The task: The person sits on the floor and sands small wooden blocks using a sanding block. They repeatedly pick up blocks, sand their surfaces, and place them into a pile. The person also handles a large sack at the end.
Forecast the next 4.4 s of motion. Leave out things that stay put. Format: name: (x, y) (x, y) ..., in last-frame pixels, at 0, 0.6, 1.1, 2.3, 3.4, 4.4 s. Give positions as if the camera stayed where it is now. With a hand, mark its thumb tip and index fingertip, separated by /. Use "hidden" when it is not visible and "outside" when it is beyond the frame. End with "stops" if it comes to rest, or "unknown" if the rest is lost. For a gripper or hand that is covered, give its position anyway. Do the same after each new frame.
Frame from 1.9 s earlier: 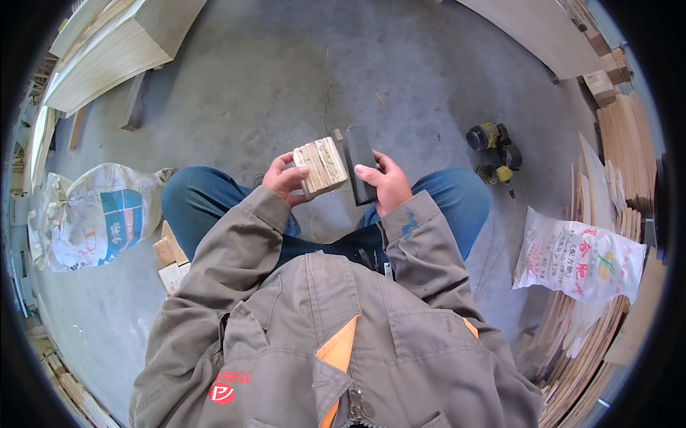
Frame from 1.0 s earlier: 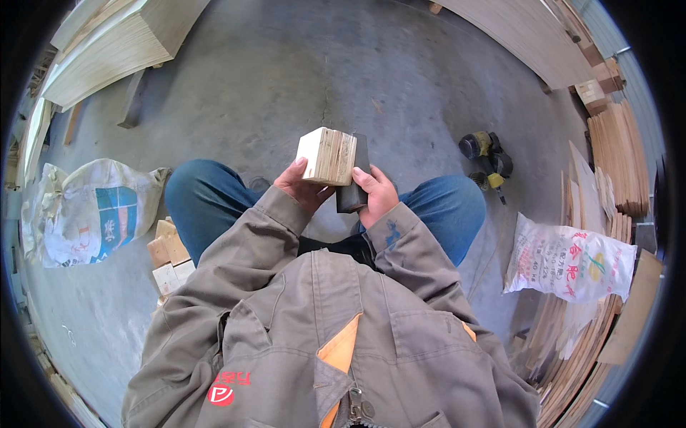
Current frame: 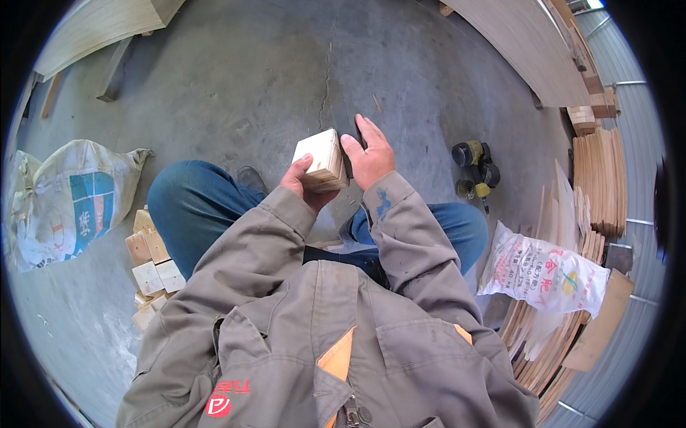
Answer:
layered plywood block: (322, 160) (318, 162) (323, 163) (322, 161) (342, 166) (318, 157)
dark gray sanding block: (353, 148) (348, 147) (360, 148) (350, 178) (396, 161) (357, 179)
left hand: (307, 155)/(321, 153) (305, 155)/(320, 154) (308, 157)/(322, 157) (306, 153)/(322, 155) (325, 159)/(341, 154) (307, 155)/(313, 152)
right hand: (345, 141)/(359, 119) (343, 148)/(357, 123) (354, 147)/(368, 127) (347, 188)/(363, 157) (391, 160)/(404, 148) (358, 185)/(362, 168)

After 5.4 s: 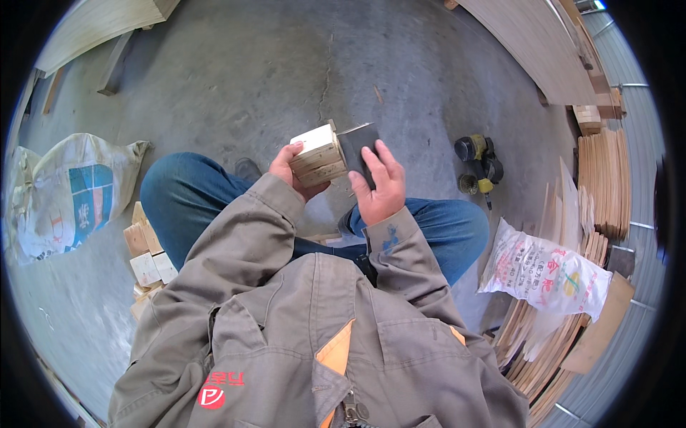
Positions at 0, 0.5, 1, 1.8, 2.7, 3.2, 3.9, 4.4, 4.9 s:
layered plywood block: (318, 155) (317, 156) (322, 156) (324, 156) (327, 155) (319, 151) (314, 150) (305, 145) (323, 148)
dark gray sanding block: (360, 157) (352, 160) (360, 164) (363, 146) (381, 145) (361, 168) (351, 148) (343, 160) (365, 152)
left hand: (299, 143)/(315, 145) (300, 144)/(318, 147) (303, 145)/(318, 147) (319, 160)/(321, 136) (323, 167)/(314, 126) (317, 165)/(306, 125) (309, 161)/(306, 131) (299, 154)/(299, 133) (303, 147)/(323, 135)
right hand: (356, 175)/(367, 151) (351, 179)/(363, 153) (359, 177)/(371, 152) (361, 152)/(371, 131) (379, 142)/(388, 128) (362, 172)/(371, 150) (352, 153)/(363, 132) (343, 172)/(354, 148) (366, 145)/(376, 129)

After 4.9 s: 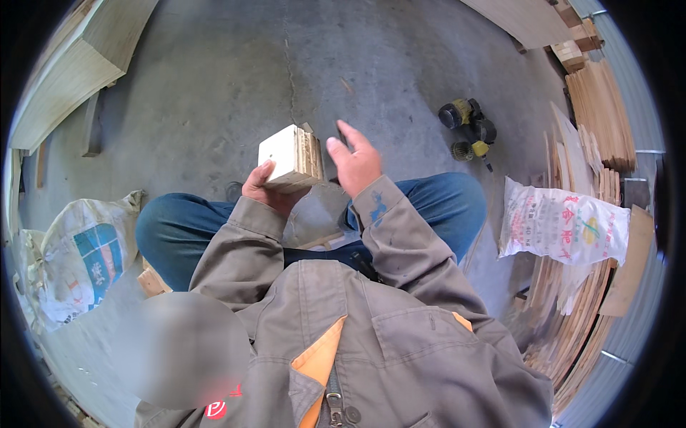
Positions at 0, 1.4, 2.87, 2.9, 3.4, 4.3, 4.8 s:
layered plywood block: (290, 157) (299, 166) (272, 156) (274, 155) (295, 165) (276, 157) (274, 157)
dark gray sanding block: (334, 150) (362, 162) (337, 171) (337, 169) (326, 143) (312, 175) (310, 181)
left hand: (268, 163)/(289, 144) (277, 170)/(302, 150) (255, 154)/(268, 147) (256, 155)/(268, 147) (283, 167)/(291, 152) (266, 162)/(283, 149) (260, 161)/(278, 147)
right hand: (332, 142)/(341, 123) (359, 146)/(365, 134) (330, 177)/(327, 159) (329, 177)/(328, 157) (326, 145)/(334, 126) (319, 192)/(324, 158) (315, 200)/(318, 167)

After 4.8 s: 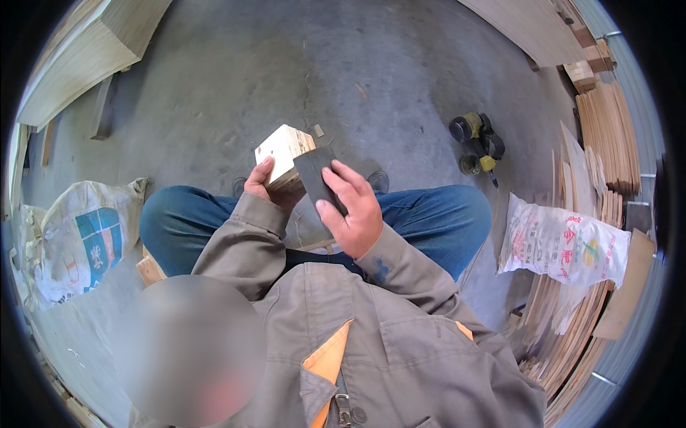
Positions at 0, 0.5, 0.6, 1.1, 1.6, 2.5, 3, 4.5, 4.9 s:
layered plywood block: (284, 156) (285, 157) (288, 160) (286, 159) (289, 160) (309, 173) (314, 179) (298, 162) (290, 166)
dark gray sanding block: (319, 182) (322, 177) (324, 164) (328, 181) (330, 183) (350, 154) (357, 161) (348, 181) (333, 181)
left hand: (270, 159)/(289, 147) (271, 159)/(291, 147) (275, 162)/(295, 150) (269, 160)/(289, 147) (269, 158)/(291, 146) (289, 170)/(310, 158) (297, 181)/(314, 158) (281, 157)/(295, 152) (277, 156)/(290, 155)
right hand: (323, 202)/(328, 169) (326, 196)/(331, 164) (330, 182)/(336, 152) (331, 202)/(335, 171) (334, 202)/(338, 171) (348, 156)/(357, 133) (362, 156)/(360, 140) (352, 171)/(352, 161) (339, 179)/(340, 162)

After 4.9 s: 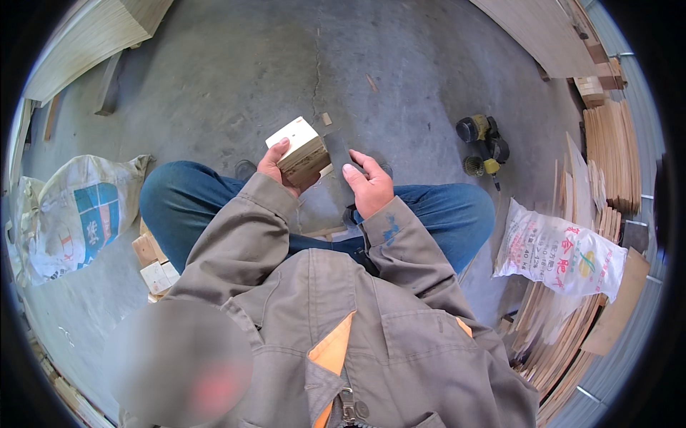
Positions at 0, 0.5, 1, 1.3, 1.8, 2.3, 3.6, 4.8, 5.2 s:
layered plywood block: (299, 150) (306, 152) (316, 155) stops
dark gray sanding block: (341, 169) (359, 165) (350, 167) (346, 169) (360, 165) (354, 169) (346, 172) (356, 172) (417, 142)
left hand: (287, 139)/(299, 140) (295, 140)/(307, 143) (304, 147)/(317, 147) (306, 152)/(303, 143) (308, 155)/(306, 140) (291, 148)/(323, 137) (291, 144)/(304, 138) (297, 149)/(300, 139) (297, 148)/(298, 138)
right hand: (347, 167)/(350, 151) (361, 161)/(363, 145) (359, 161)/(357, 149) (354, 159)/(351, 148) (365, 156)/(364, 143) (354, 161)/(360, 151) (345, 165)/(353, 157) (356, 159)/(362, 152) (417, 139)/(419, 131)

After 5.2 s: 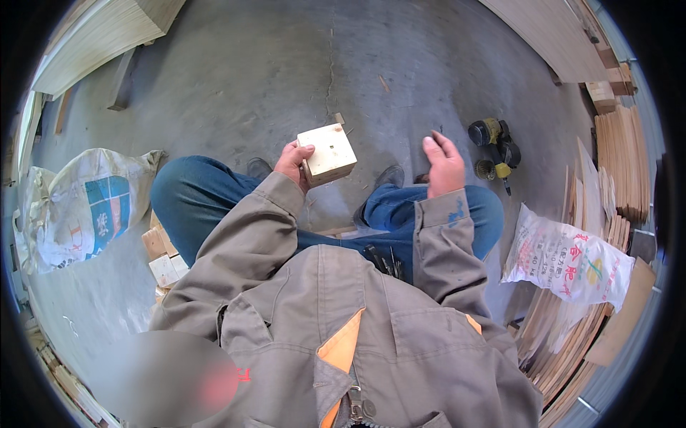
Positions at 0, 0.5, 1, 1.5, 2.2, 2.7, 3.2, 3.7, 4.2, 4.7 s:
layered plywood block: (326, 154) (327, 154) (326, 155) (331, 146) (205, 106) (125, 227) (156, 265) (162, 265) (146, 280) (161, 266)
dark gray sanding block: (428, 143) (432, 146) (383, 157) (385, 171) (379, 164) (379, 166) (377, 170) (377, 170) (376, 170) (372, 172)
left hand: (309, 147)/(310, 137) (310, 149)/(308, 139) (310, 149)/(308, 138) (309, 141)/(312, 132) (160, 130)/(192, 93) (107, 234)/(116, 219) (144, 268)/(149, 261) (152, 269)/(153, 262) (140, 281)/(140, 274) (152, 271)/(154, 259)
right hand: (428, 140)/(430, 132) (437, 144)/(442, 136) (387, 164)/(395, 147) (387, 174)/(393, 157) (385, 172)/(391, 153) (384, 173)/(389, 153) (382, 175)/(386, 157) (383, 177)/(388, 157) (383, 177)/(387, 158) (376, 182)/(384, 162)

